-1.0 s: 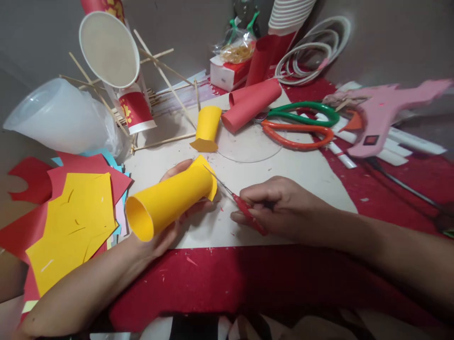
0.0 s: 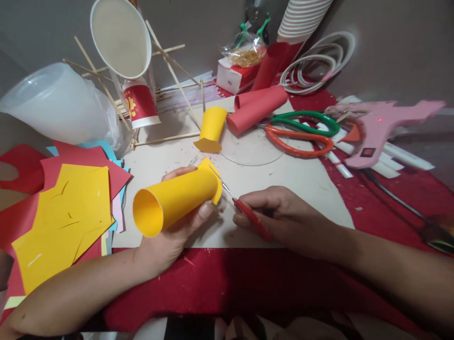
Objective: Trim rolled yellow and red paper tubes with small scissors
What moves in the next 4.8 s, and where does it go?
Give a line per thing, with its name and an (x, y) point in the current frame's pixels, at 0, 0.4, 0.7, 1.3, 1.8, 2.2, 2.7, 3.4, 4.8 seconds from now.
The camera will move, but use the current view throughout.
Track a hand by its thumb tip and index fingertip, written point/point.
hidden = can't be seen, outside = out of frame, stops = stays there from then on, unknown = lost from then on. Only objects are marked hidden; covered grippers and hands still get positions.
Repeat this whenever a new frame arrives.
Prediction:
left hand: (203, 206)/(185, 173) (204, 203)/(185, 172) (210, 205)/(190, 175) (212, 203)/(192, 172) (216, 205)/(200, 178) (214, 207)/(201, 177) (214, 202)/(186, 157) (197, 198)/(185, 172) (205, 197)/(192, 177)
right hand: (223, 224)/(265, 230) (223, 223)/(264, 233) (222, 222)/(267, 230) (225, 222)/(268, 230) (225, 224)/(271, 229) (225, 225)/(270, 228) (223, 217)/(266, 227) (221, 223)/(263, 231) (235, 217)/(257, 234)

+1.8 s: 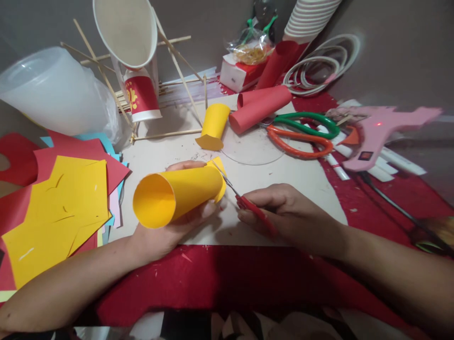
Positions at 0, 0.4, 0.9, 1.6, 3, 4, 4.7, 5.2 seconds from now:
left hand: (218, 202)/(202, 174) (216, 204)/(203, 173) (217, 199)/(188, 153) (199, 194)/(187, 168) (207, 194)/(194, 173) (209, 198)/(194, 167) stops
right hand: (227, 221)/(271, 227) (227, 222)/(271, 226) (224, 214)/(266, 225) (222, 220)/(263, 229) (235, 214)/(256, 232) (238, 215)/(257, 231) (237, 213)/(260, 230) (237, 215)/(261, 230)

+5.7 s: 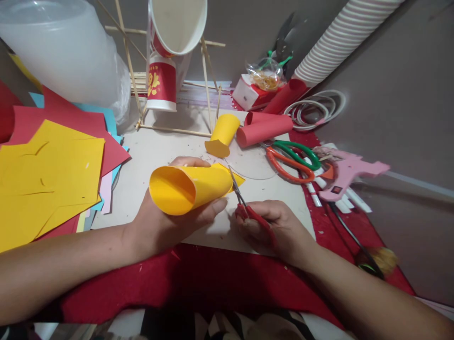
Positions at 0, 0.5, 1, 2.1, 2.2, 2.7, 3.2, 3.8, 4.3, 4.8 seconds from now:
long yellow paper tube: (191, 187) (194, 198) (182, 195) (181, 192) (181, 192) (182, 188) (179, 188) (174, 182) (168, 176) (179, 202)
small red-handled scissors: (245, 206) (243, 211) (238, 213) (239, 213) (238, 212) (235, 210) (235, 211) (253, 210) (243, 215) (238, 213)
left hand: (222, 195)/(207, 166) (222, 202)/(210, 167) (217, 203)/(202, 165) (218, 199)/(205, 172) (218, 199)/(204, 171) (220, 198)/(205, 174) (213, 197)/(202, 169) (211, 195)/(205, 169) (207, 184)/(195, 158) (217, 199)/(206, 171)
right hand: (238, 221)/(247, 237) (244, 224)/(252, 242) (226, 236)/(255, 245) (226, 232)/(256, 244) (226, 233)/(256, 245) (223, 233)/(253, 243) (224, 231)/(255, 242) (251, 219)/(270, 250) (233, 238)/(269, 244) (232, 238)/(259, 250)

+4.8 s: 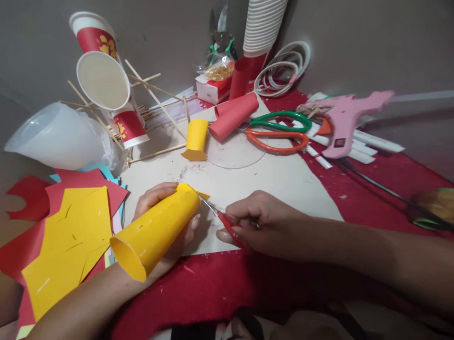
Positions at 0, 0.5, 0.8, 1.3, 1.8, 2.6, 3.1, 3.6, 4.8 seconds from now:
long yellow paper tube: (157, 228) (165, 224) (169, 220) (172, 223) (171, 217) (169, 218) (167, 219) (163, 222) (156, 225)
left hand: (195, 211)/(173, 193) (200, 219)/(175, 195) (203, 221)/(176, 194) (204, 220)/(179, 195) (204, 220)/(176, 194) (202, 218)/(176, 195) (202, 216)/(176, 195) (197, 213)/(173, 194) (191, 218)/(173, 192)
right hand: (220, 243)/(251, 248) (212, 242)/(252, 243) (208, 245)/(252, 243) (206, 246)/(252, 242) (207, 244)/(251, 242) (206, 236)/(251, 243) (209, 242)/(250, 243) (208, 241)/(254, 240) (222, 242)/(251, 242)

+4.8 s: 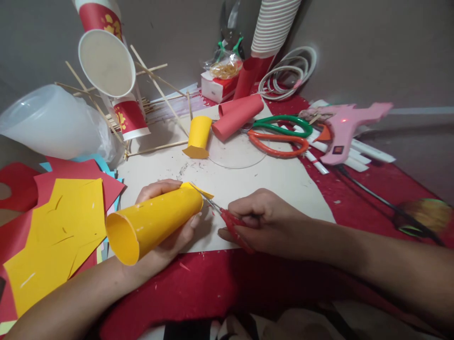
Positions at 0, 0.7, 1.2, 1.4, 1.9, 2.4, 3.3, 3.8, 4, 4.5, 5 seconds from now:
long yellow paper tube: (155, 220) (152, 219) (152, 213) (151, 209) (153, 213) (152, 211) (151, 217) (151, 215) (147, 207) (148, 197) (146, 181)
left hand: (191, 215)/(175, 187) (190, 209)/(174, 183) (194, 206)/(167, 176) (193, 204)/(174, 177) (194, 209)/(173, 182) (190, 206)/(172, 180) (188, 210)/(167, 182) (188, 213)/(167, 183) (187, 208)/(166, 176) (186, 202)/(165, 179) (173, 190)/(159, 169)
right hand: (221, 240)/(251, 241) (222, 231)/(247, 243) (224, 228)/(248, 243) (216, 231)/(255, 235) (213, 241)/(252, 240) (216, 232)/(255, 238) (216, 238)/(253, 241) (222, 227)/(247, 244) (225, 226)/(248, 244) (214, 228)/(255, 243) (224, 230)/(265, 239)

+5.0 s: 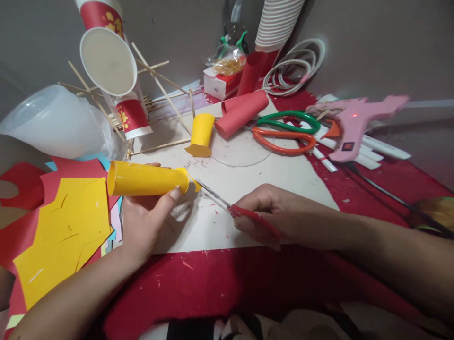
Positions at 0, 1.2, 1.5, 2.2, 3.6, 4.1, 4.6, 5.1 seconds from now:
long yellow paper tube: (149, 179) (162, 214) (161, 214) (163, 214) (165, 211) (165, 213) (164, 205) (167, 210)
left hand: (176, 188)/(161, 167) (196, 217)/(175, 184) (196, 213)/(174, 185) (193, 214)/(180, 181) (196, 211)/(182, 183) (196, 215)/(188, 186) (197, 207)/(176, 182) (197, 211)/(179, 182)
right hand: (228, 229)/(270, 239) (220, 236)/(253, 240) (221, 233)/(257, 243) (222, 233)/(251, 242) (218, 232)/(255, 239) (220, 232)/(253, 240) (221, 230)/(250, 239) (220, 231)/(256, 239)

